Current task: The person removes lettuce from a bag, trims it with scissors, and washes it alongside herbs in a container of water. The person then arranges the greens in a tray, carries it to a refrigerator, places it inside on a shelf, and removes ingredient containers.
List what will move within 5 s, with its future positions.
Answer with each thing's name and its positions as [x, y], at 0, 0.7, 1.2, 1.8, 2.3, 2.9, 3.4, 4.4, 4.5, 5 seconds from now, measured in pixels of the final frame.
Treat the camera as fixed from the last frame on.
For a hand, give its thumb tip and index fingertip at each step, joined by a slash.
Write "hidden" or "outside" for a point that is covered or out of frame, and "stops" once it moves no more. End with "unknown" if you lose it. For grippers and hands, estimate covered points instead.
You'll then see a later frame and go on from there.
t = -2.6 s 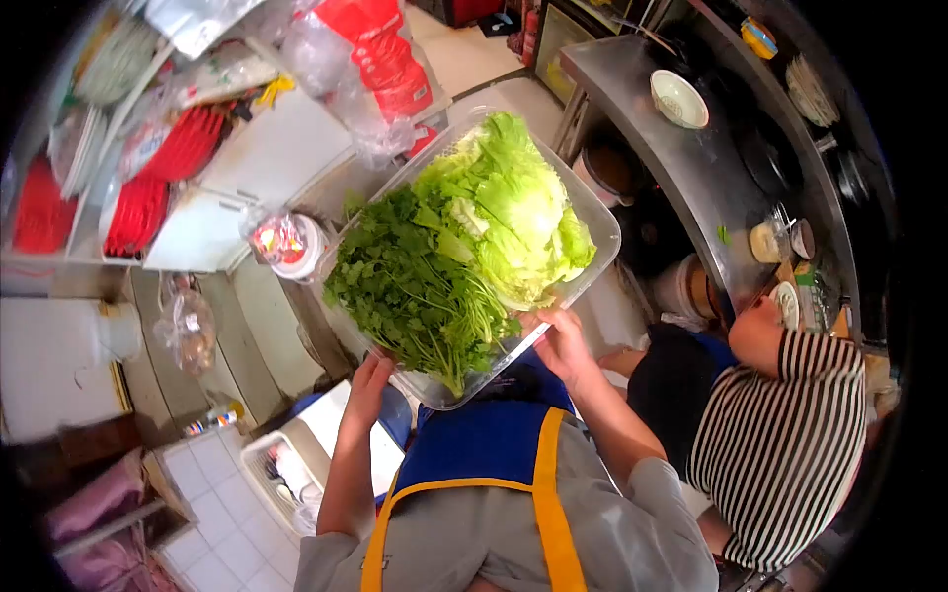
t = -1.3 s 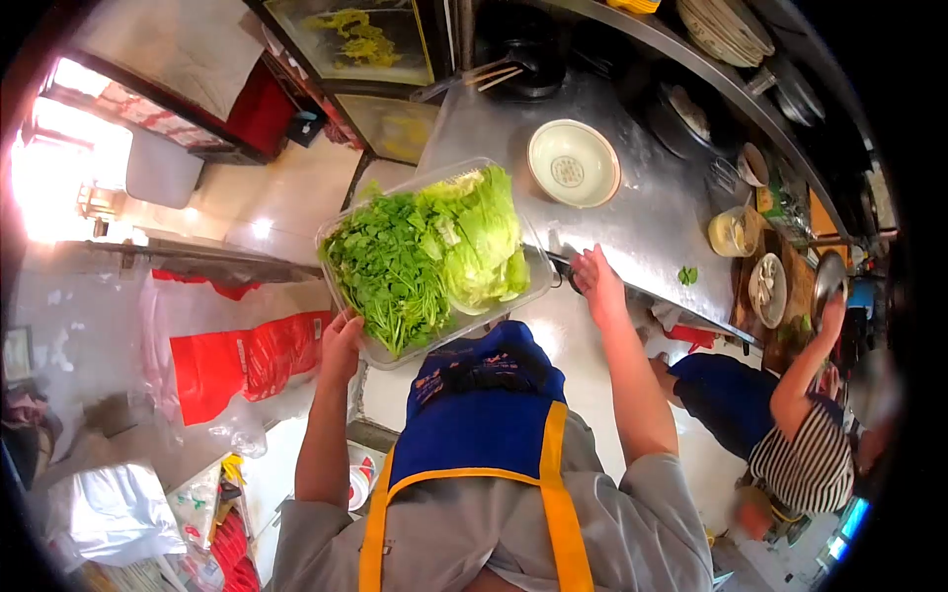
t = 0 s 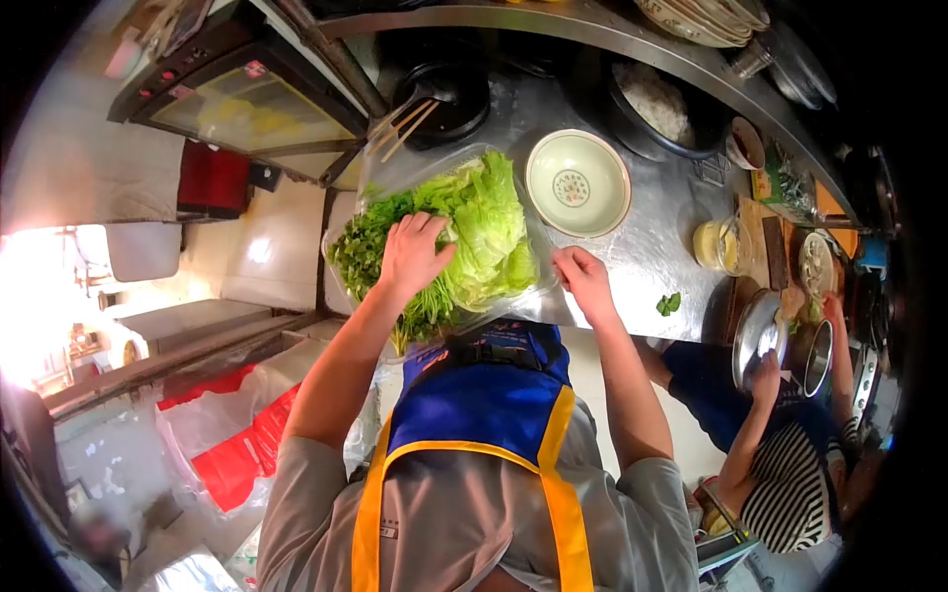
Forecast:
clear plastic tray of lettuce and herbs: [437, 249] [437, 249] [437, 249] [437, 249] [437, 249] [442, 252] [448, 254] [236, 306] [243, 290] [260, 330]
left hand: [447, 244]/[445, 222] [457, 258]/[453, 241] [468, 279]/[467, 274] [465, 278]/[467, 273] [458, 250]/[451, 244] [369, 234]/[368, 223] [352, 310]/[356, 306] [169, 366]/[178, 371] [176, 355]/[185, 360] [206, 385]/[213, 387]
right hand: [559, 252]/[556, 268] [472, 262]/[465, 244] [479, 271]/[477, 267] [480, 271]/[474, 271] [613, 264]/[613, 262] [563, 280]/[558, 283] [549, 286]/[544, 296] [271, 316]/[269, 321] [281, 306]/[279, 307] [297, 349]/[295, 351]

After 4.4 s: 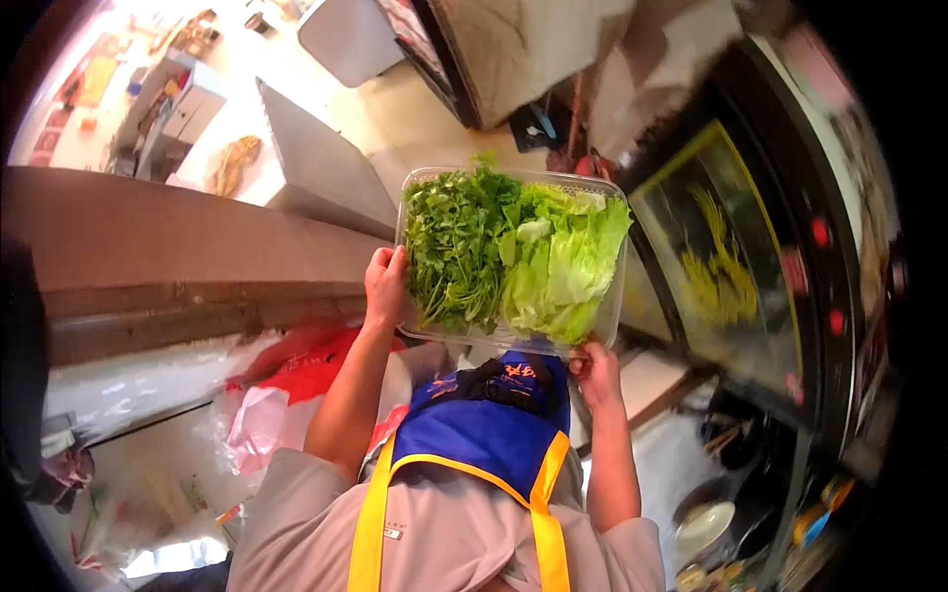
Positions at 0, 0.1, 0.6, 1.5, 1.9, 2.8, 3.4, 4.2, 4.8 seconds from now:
clear plastic tray of lettuce and herbs: [511, 258] [518, 247] [464, 274] [438, 101] [403, 61] outside outside outside outside
left hand: [411, 243]/[413, 256] [420, 237]/[421, 249] [380, 271]/[383, 279] [362, 114]/[366, 118] [338, 77]/[350, 77] [369, 7]/[377, 9] outside outside outside
right hand: [594, 334]/[585, 334] [590, 326]/[584, 322] [518, 337]/[513, 336] [498, 91]/[492, 95] [454, 59]/[456, 58] outside/[446, 5] outside outside outside

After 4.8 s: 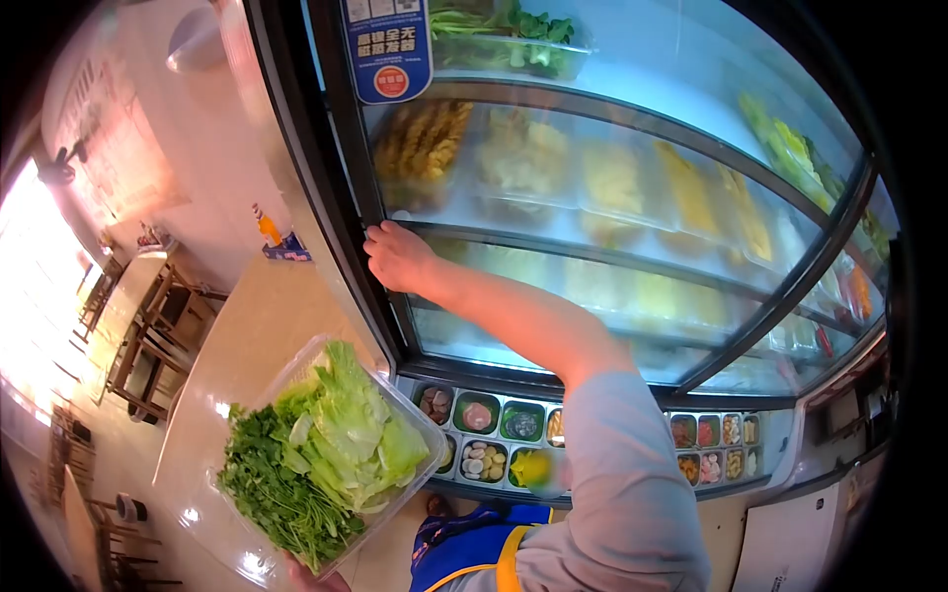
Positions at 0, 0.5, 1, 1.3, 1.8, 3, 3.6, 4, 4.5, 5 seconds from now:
clear plastic tray of lettuce and herbs: [329, 456] [398, 411] [515, 215] [551, 66] [609, 67] [699, 95] hidden hidden hidden hidden
sliding glass fridge door with blue sticker: [592, 207] [699, 219] [793, 241] [794, 240] [803, 241] hidden [768, 295] [744, 309] [734, 316] [724, 326]
left hand: [306, 562]/[298, 549] [301, 550]/[303, 520] [292, 325]/[329, 281] [484, 30]/[488, 43] [557, 22]/[547, 42] unknown
right hand: [381, 267]/[387, 265] [557, 298]/[560, 299] [680, 320]/[686, 323] [680, 321]/[684, 320] [701, 312]/[707, 315] unknown

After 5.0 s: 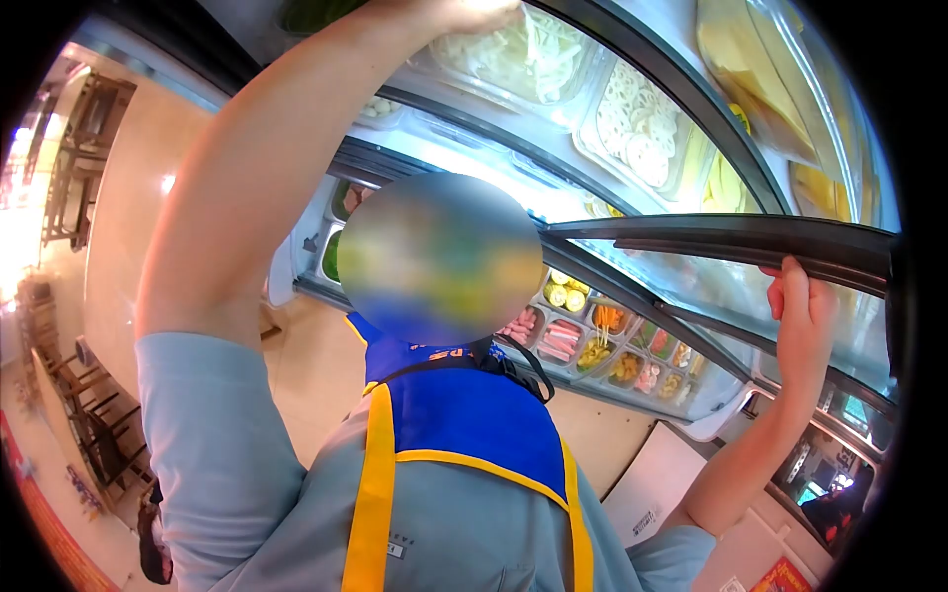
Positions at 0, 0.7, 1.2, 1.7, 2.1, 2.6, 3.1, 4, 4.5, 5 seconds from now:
sliding glass fridge door with blue sticker: [758, 308] [743, 304] [749, 303] [744, 298] [742, 298] [759, 299] [733, 254] [679, 224] [772, 200] [780, 167]
clear container of white vegetable strips: [507, 56] [499, 45] [488, 46] [470, 61] [423, 153] [303, 283] [261, 280] [211, 262] [156, 273] [156, 273]
left hand: outside [484, 76]/[477, 87] [465, 65]/[454, 73] [425, 93]/[417, 91] [340, 233]/[339, 230] [277, 382]/[272, 391] [260, 369]/[255, 378] [213, 335]/[217, 336] [376, 22]/outside outside
right hand: [790, 257]/[776, 295] [776, 242]/[756, 270] [756, 225]/[748, 259] [747, 209]/[737, 229] [762, 218]/[749, 241] [796, 225]/[775, 241] [764, 115]/[752, 148] [688, 61]/[693, 65] [551, 68]/[567, 58] [556, 87]/[573, 83]

